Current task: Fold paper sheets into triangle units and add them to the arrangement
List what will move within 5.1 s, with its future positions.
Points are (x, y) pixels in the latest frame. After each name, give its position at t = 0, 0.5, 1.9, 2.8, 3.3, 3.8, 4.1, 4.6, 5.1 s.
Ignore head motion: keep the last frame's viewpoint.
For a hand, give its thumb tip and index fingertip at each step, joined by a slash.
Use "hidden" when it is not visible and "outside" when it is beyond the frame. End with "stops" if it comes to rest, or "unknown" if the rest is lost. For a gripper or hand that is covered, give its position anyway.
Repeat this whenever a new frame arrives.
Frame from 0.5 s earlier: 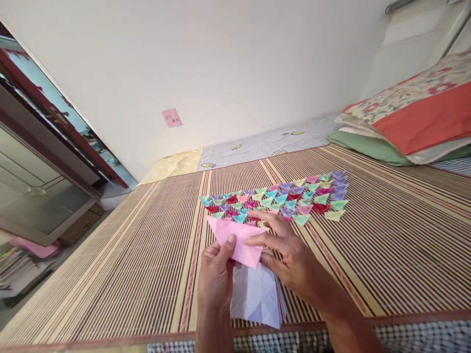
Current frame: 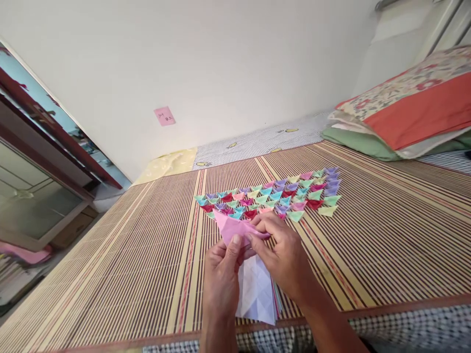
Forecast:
pink paper sheet: (238, 231) (231, 231) (247, 242) (251, 243) (256, 245) (258, 243) (250, 244) (249, 245) (246, 239)
left hand: (245, 234)/(252, 232) (238, 231)/(237, 227) (250, 245)/(254, 253) (245, 241)/(254, 246) (248, 241)/(251, 262) (246, 237)/(241, 219) (249, 241)/(244, 222) (248, 241)/(247, 226) (246, 238)/(238, 221)
right hand: (251, 231)/(255, 244) (263, 224)/(263, 228) (263, 237)/(254, 238) (259, 247)/(242, 241) (254, 247)/(254, 255) (264, 228)/(265, 240) (262, 233)/(255, 237) (268, 231)/(250, 235) (266, 222)/(255, 218)

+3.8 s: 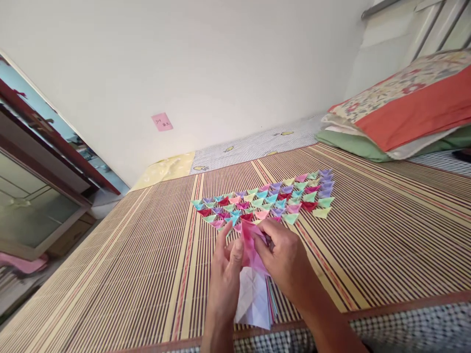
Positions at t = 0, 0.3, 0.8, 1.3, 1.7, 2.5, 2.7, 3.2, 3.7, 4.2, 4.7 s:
pink paper sheet: (252, 247) (244, 248) (243, 249) (240, 244) (243, 246) (259, 250) (258, 254) (245, 245) (244, 247) (243, 247) (237, 244)
left hand: (239, 241)/(236, 223) (244, 245)/(239, 227) (242, 246)/(241, 231) (240, 242)/(233, 225) (233, 240)/(236, 247) (250, 247)/(243, 236) (251, 250)/(248, 243) (238, 244)/(240, 236) (241, 246)/(242, 233) (233, 242)/(239, 234) (241, 258)/(237, 232)
right hand: (258, 232)/(259, 244) (256, 237)/(249, 241) (261, 235)/(243, 240) (259, 226)/(249, 223) (253, 235)/(252, 242) (260, 224)/(262, 239) (257, 226)/(260, 242) (253, 234)/(257, 243) (257, 229)/(258, 243) (256, 224)/(253, 231) (254, 233)/(244, 230)

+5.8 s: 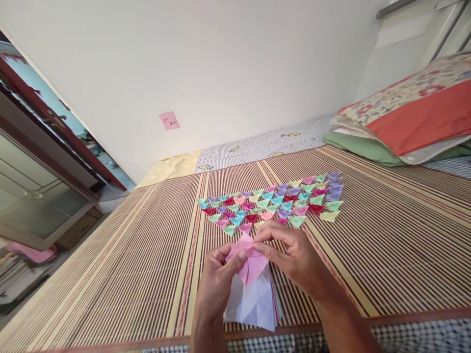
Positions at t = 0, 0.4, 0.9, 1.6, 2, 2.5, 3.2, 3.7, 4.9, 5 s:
pink paper sheet: (247, 258) (248, 260) (251, 258) (252, 258) (252, 259) (255, 264) (254, 263) (255, 266) (251, 262) (251, 262)
left hand: (248, 250)/(253, 252) (253, 253)/(251, 265) (251, 249)/(256, 253) (258, 254)/(254, 267) (259, 254)/(255, 267) (261, 257)/(258, 269) (257, 250)/(257, 269) (265, 262)/(261, 271) (258, 257)/(250, 260) (258, 257)/(250, 260)
right hand: (255, 243)/(257, 253) (257, 241)/(264, 253) (253, 244)/(251, 250) (255, 238)/(258, 247) (253, 238)/(258, 247) (254, 244)/(256, 250) (258, 241)/(265, 253) (257, 246)/(268, 256) (257, 241)/(265, 256) (256, 242)/(263, 257)

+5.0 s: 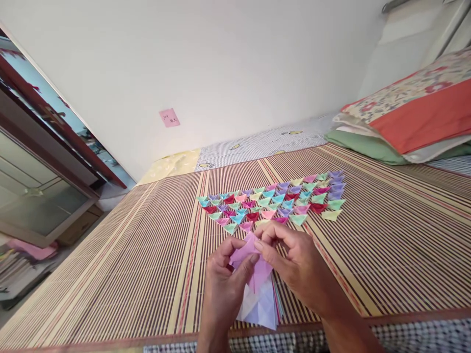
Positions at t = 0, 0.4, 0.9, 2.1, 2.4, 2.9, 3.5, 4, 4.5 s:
pink paper sheet: (252, 261) (254, 259) (253, 260) (250, 255) (248, 253) (257, 263) (271, 259) (264, 277) (246, 255)
left hand: (259, 255)/(251, 259) (253, 245)/(247, 257) (250, 245)/(244, 258) (247, 244)/(247, 255) (245, 243)/(244, 251) (263, 251)/(258, 265) (247, 246)/(252, 261) (269, 264)/(267, 273) (247, 244)/(248, 240)
right hand: (258, 241)/(264, 256) (258, 237)/(268, 255) (258, 236)/(268, 255) (253, 241)/(259, 253) (253, 240)/(261, 256) (252, 243)/(253, 255) (264, 232)/(267, 244) (248, 256)/(254, 262) (256, 238)/(258, 246)

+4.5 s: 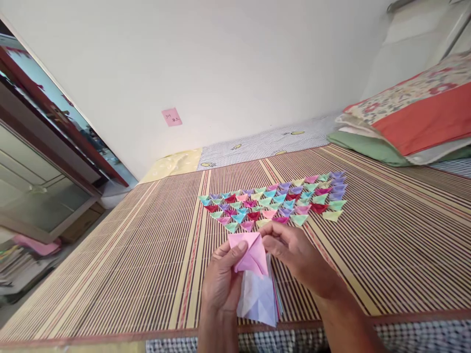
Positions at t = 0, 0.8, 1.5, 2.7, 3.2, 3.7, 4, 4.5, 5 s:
pink paper sheet: (248, 253) (227, 238) (226, 236) (240, 234) (246, 234) (255, 238) (257, 239) (255, 242) (252, 236)
left hand: (249, 242)/(250, 238) (229, 235)/(221, 246) (228, 235)/(223, 248) (246, 238)/(243, 243) (250, 239)/(248, 237) (259, 242)/(257, 233) (257, 242)/(256, 238) (258, 243)/(253, 242) (257, 243)/(252, 239)
right hand: (258, 236)/(259, 244) (246, 245)/(246, 252) (236, 248)/(242, 260) (257, 231)/(265, 243) (255, 233)/(252, 235) (248, 239)/(251, 240) (251, 237)/(249, 235) (253, 238)/(256, 247) (252, 236)/(255, 244)

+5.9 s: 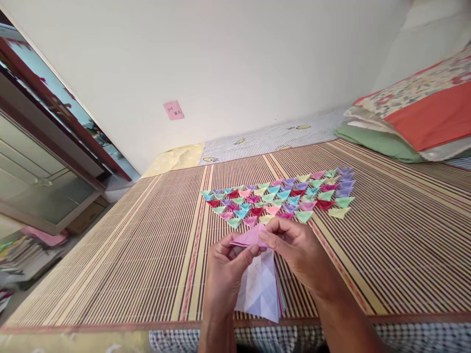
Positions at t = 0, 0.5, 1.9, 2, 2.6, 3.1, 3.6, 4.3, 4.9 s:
left hand: (260, 245)/(256, 243) (258, 244)/(252, 258) (246, 242)/(244, 240) (247, 243)/(244, 239) (257, 244)/(250, 236) (255, 239)/(253, 250) (258, 241)/(254, 252) (263, 243)/(258, 249) (245, 237)/(241, 253)
right hand: (259, 231)/(264, 245) (253, 238)/(256, 250) (266, 225)/(270, 239) (266, 224)/(270, 237) (263, 227)/(268, 242) (258, 232)/(264, 248) (257, 232)/(265, 245) (260, 228)/(259, 241) (251, 237)/(255, 245)

